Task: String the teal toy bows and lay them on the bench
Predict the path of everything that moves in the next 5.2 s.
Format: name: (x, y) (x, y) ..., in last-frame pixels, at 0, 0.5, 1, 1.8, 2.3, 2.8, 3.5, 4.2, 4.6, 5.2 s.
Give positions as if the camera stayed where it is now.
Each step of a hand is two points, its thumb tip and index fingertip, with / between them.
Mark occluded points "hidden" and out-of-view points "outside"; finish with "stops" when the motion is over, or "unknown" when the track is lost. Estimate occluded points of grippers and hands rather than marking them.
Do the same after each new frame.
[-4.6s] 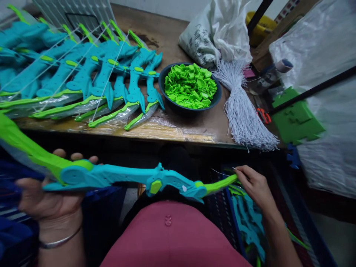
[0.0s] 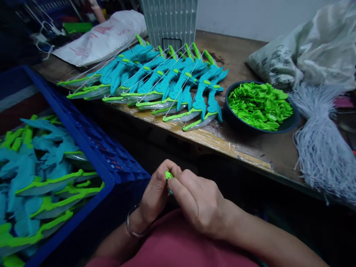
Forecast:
teal and green toy bow: (169, 182) (190, 211) (192, 205) (191, 200) (192, 199) (192, 199) (195, 202) (194, 202) (182, 196) (187, 207)
white bowstring: hidden hidden (186, 164) (187, 164) (183, 160) (182, 157) (190, 167) (184, 167) (187, 171) (245, 209)
left hand: (160, 169)/(175, 179) (174, 158)/(183, 152) (178, 155)/(179, 162) (177, 152)/(180, 159) (178, 149)/(180, 160) (181, 151)/(179, 159) (184, 155)/(183, 159) (181, 157)/(180, 165) (183, 155)/(183, 164) (181, 159)/(181, 167)
right hand: (176, 193)/(167, 184) (180, 161)/(179, 165) (190, 147)/(187, 151) (176, 151)/(184, 156) (179, 152)/(182, 156) (187, 153)/(183, 159) (186, 152)/(186, 155) (186, 158)/(181, 159) (188, 158)/(180, 159) (189, 166)/(185, 163)

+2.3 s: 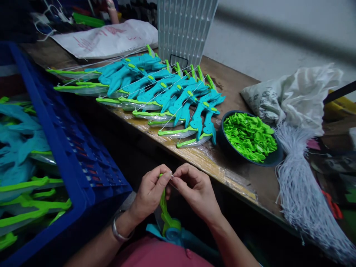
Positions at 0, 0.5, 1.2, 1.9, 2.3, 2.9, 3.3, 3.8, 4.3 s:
teal and green toy bow: (178, 237) (178, 236) (181, 242) (180, 241) (168, 232) (171, 249) (174, 249) (179, 252) (179, 255)
white bowstring: (175, 186) (173, 183) (181, 196) (174, 195) (178, 201) (237, 262) (245, 263) (250, 261) outside
left hand: (171, 172)/(171, 183) (173, 174)/(170, 182) (176, 179)/(174, 183) (172, 182)/(170, 190) (175, 181)/(173, 189) (173, 185)/(171, 193) (176, 187)/(172, 197) (177, 185)/(173, 194) (179, 187)/(175, 196)
right hand: (172, 177)/(174, 182) (180, 180)/(175, 186) (179, 177)/(179, 181) (179, 185)/(173, 186) (181, 186)/(172, 188) (180, 195)/(177, 193) (182, 197)/(176, 196) (187, 191)/(187, 199) (182, 195)/(180, 199)

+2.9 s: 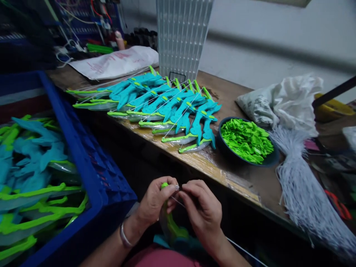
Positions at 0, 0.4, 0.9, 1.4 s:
teal and green toy bow: (178, 241) (181, 241) (185, 244) (186, 246)
white bowstring: (236, 246) (244, 247) (249, 246) (253, 253)
right hand: (184, 192)/(181, 189) (186, 193)/(180, 192) (190, 189)/(190, 195) (186, 192)/(184, 196)

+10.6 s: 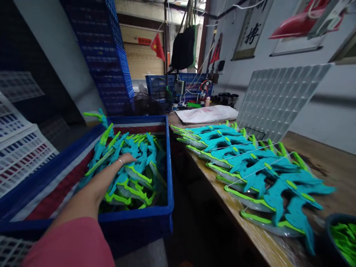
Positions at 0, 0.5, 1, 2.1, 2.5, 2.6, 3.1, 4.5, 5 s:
teal and green toy bow: hidden hidden (228, 180) (299, 253) (312, 265) (310, 263) (317, 266) (268, 213) (294, 228)
small green plastic cap: hidden hidden hidden outside outside (316, 266) (309, 265) (269, 215) hidden

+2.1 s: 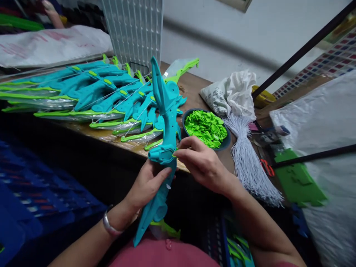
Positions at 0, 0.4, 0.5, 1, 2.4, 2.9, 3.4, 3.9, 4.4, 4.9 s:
teal and green toy bow: (167, 154) (171, 156) (171, 156) (171, 156) (145, 143) (163, 140) (171, 148) (167, 152) (169, 156) (171, 157)
small green plastic cap: (176, 152) (170, 157) (169, 158) (168, 159) (146, 143) hidden hidden hidden hidden hidden
small green plastic cap: hidden hidden hidden hidden hidden (198, 131) (176, 152) (171, 155) (172, 159) (173, 160)
left hand: (173, 166)/(171, 156) (173, 167)/(176, 158) (171, 166)/(175, 158) (171, 163)/(176, 156) (133, 137)/(159, 136) (166, 143)/(162, 138) (172, 151)/(167, 143) (174, 155)/(166, 150) (172, 161)/(166, 157) (174, 160)/(168, 156)
right hand: (181, 158)/(173, 158) (176, 163)/(171, 159) (175, 164)/(170, 160) (175, 165)/(171, 159) (188, 124)/(190, 122) (196, 128)/(194, 130) (181, 149)/(179, 153) (175, 154)/(175, 148) (174, 160)/(182, 161) (177, 159)/(188, 162)

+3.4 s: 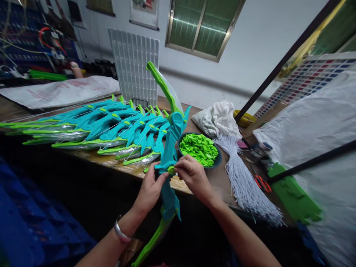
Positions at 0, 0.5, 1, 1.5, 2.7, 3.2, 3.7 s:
teal and green toy bow: (167, 168) (164, 171) (166, 175) (168, 176) (180, 177) (168, 167) (143, 166)
small green plastic cap: (171, 171) (168, 174) (169, 178) (170, 179) (182, 179) (168, 168) hidden
left hand: (168, 170)/(164, 163) (170, 173)/(163, 170) (169, 180)/(163, 176) (171, 178)/(166, 176) (183, 180)/(176, 181) (171, 172)/(163, 166) (158, 178)/(157, 157)
right hand: (175, 167)/(174, 171) (171, 172)/(171, 167) (170, 178)/(178, 179) (173, 177)/(183, 180) (180, 185)/(183, 183) (213, 187)/(214, 187) (227, 190)/(232, 190)

